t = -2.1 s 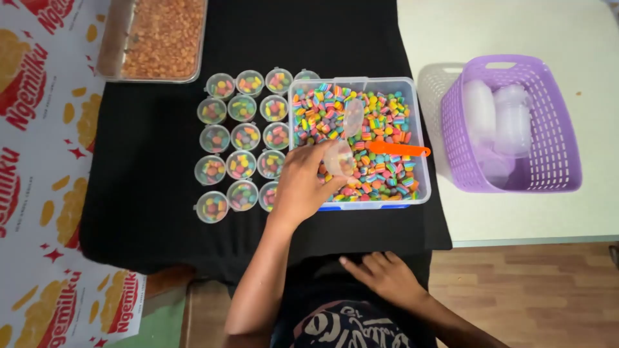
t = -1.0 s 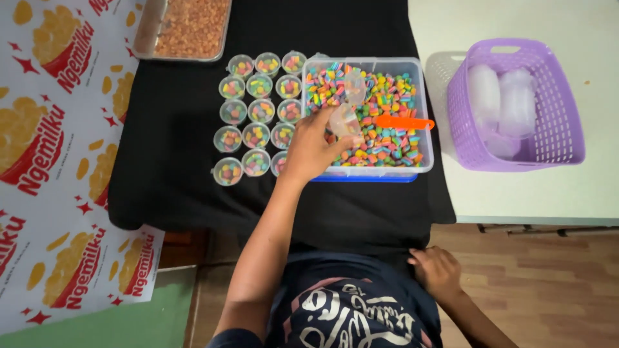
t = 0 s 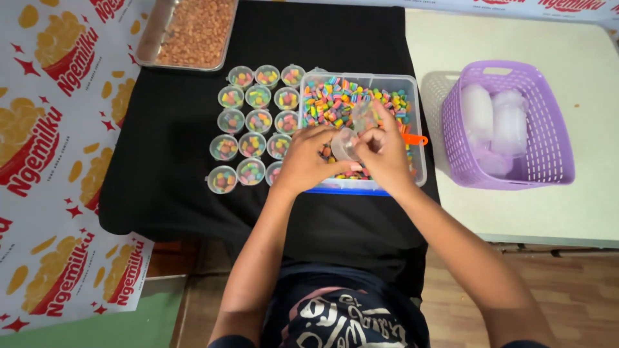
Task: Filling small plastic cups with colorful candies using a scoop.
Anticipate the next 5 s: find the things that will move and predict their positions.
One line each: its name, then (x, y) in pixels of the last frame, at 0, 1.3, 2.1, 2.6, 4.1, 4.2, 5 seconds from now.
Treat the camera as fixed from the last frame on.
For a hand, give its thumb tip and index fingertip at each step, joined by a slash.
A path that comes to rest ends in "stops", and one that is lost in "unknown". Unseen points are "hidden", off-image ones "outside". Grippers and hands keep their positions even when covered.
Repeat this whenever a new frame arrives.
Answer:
small clear plastic cup with hinged lid: (346, 145) (330, 136) (327, 134) (326, 134) (328, 139) stops
orange plastic scoop: (410, 138) (398, 140) (364, 147) (378, 142) stops
left hand: (359, 170)/(347, 135) (353, 154)/(324, 101) (351, 149)/(322, 100) (350, 151)/(320, 100) (345, 157)/(324, 111) stops
right hand: (355, 142)/(376, 100) (416, 151)/(418, 137) (379, 152)/(370, 143) (380, 149)/(379, 130) (394, 151)/(382, 140) (388, 153)/(373, 142) (399, 143)/(386, 131)

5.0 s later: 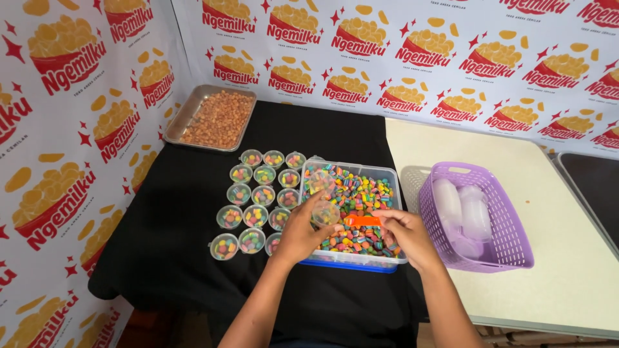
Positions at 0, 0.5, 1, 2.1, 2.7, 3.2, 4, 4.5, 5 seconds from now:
orange plastic scoop: (366, 221) (342, 218) (336, 221) (362, 205) (360, 218) (350, 224) stops
right hand: (386, 221)/(375, 211) (362, 224)/(351, 211) (353, 233)/(340, 215) (377, 217)/(372, 202) (375, 224)/(365, 212) (368, 232)/(352, 220) (370, 224)/(361, 218) stops

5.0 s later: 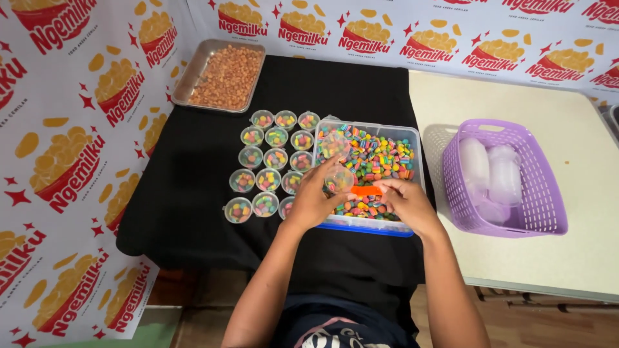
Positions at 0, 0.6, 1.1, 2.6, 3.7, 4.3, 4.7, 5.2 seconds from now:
orange plastic scoop: (368, 190) (369, 194) (368, 195) (355, 179) (350, 176) (353, 176) (351, 178) (376, 182)
right hand: (384, 187)/(377, 181) (373, 202)/(368, 188) (374, 206)/(368, 191) (366, 178)/(358, 172) (361, 175)/(355, 172) (366, 177)/(360, 171) (366, 178)/(356, 172) (388, 188)/(379, 177)

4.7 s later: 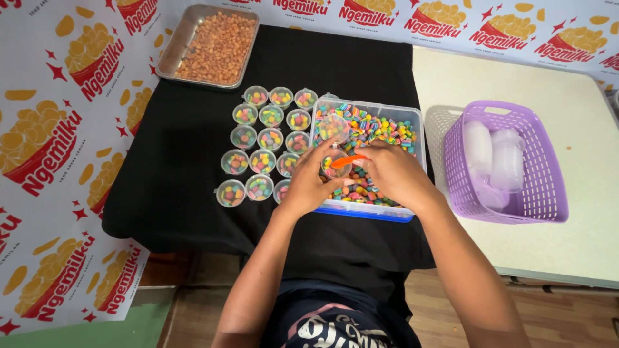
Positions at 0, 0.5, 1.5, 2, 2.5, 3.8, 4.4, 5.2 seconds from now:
orange plastic scoop: (348, 159) (374, 164) (368, 170) (372, 165) (357, 162) (367, 154) (345, 159) (354, 156)
right hand: (365, 160)/(354, 153) (387, 171)/(378, 159) (378, 177)/(375, 165) (383, 178)/(379, 160) (375, 174)/(360, 161) (380, 157)/(372, 148) (358, 160)/(351, 156) (369, 157)/(365, 160)

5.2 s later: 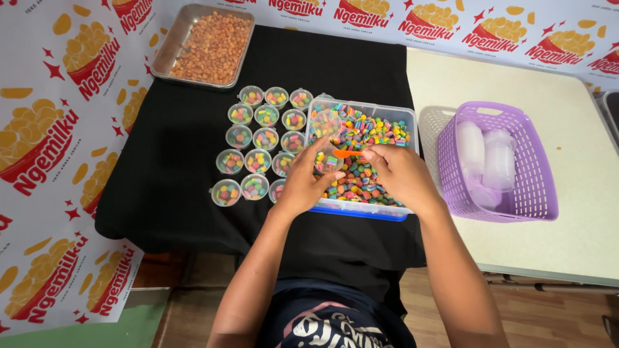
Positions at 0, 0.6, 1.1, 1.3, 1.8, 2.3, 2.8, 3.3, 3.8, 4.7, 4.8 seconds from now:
orange plastic scoop: (351, 154) (343, 162) (342, 160) (340, 164) (341, 164) (341, 160) (353, 159) (363, 164) (358, 173) (372, 163) (376, 157)
right hand: (367, 155)/(363, 158) (353, 163)/(350, 162) (357, 166)/(353, 163) (357, 174)/(352, 170) (357, 170)/(353, 172) (356, 166)/(350, 164) (365, 169)/(356, 159) (374, 173)/(367, 158) (364, 177)/(354, 165) (380, 167)/(373, 155) (385, 163)/(379, 151)

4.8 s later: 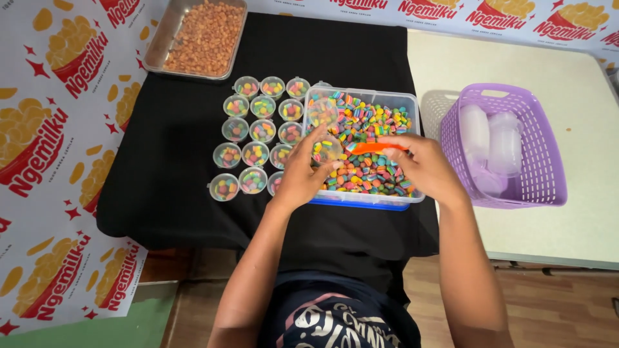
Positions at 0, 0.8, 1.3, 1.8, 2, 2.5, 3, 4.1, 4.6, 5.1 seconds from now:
orange plastic scoop: (374, 147) (350, 138) (335, 147) (340, 148) (340, 151) (336, 156) (336, 157) (364, 150) (358, 148) (365, 150)
right hand: (384, 152)/(377, 140) (361, 139)/(352, 131) (362, 153)/(345, 148) (365, 148)/(346, 147) (360, 151)/(342, 150) (357, 155)/(337, 153) (358, 154)/(336, 154) (373, 156)/(363, 145) (366, 151)/(358, 146) (373, 150)/(367, 141)

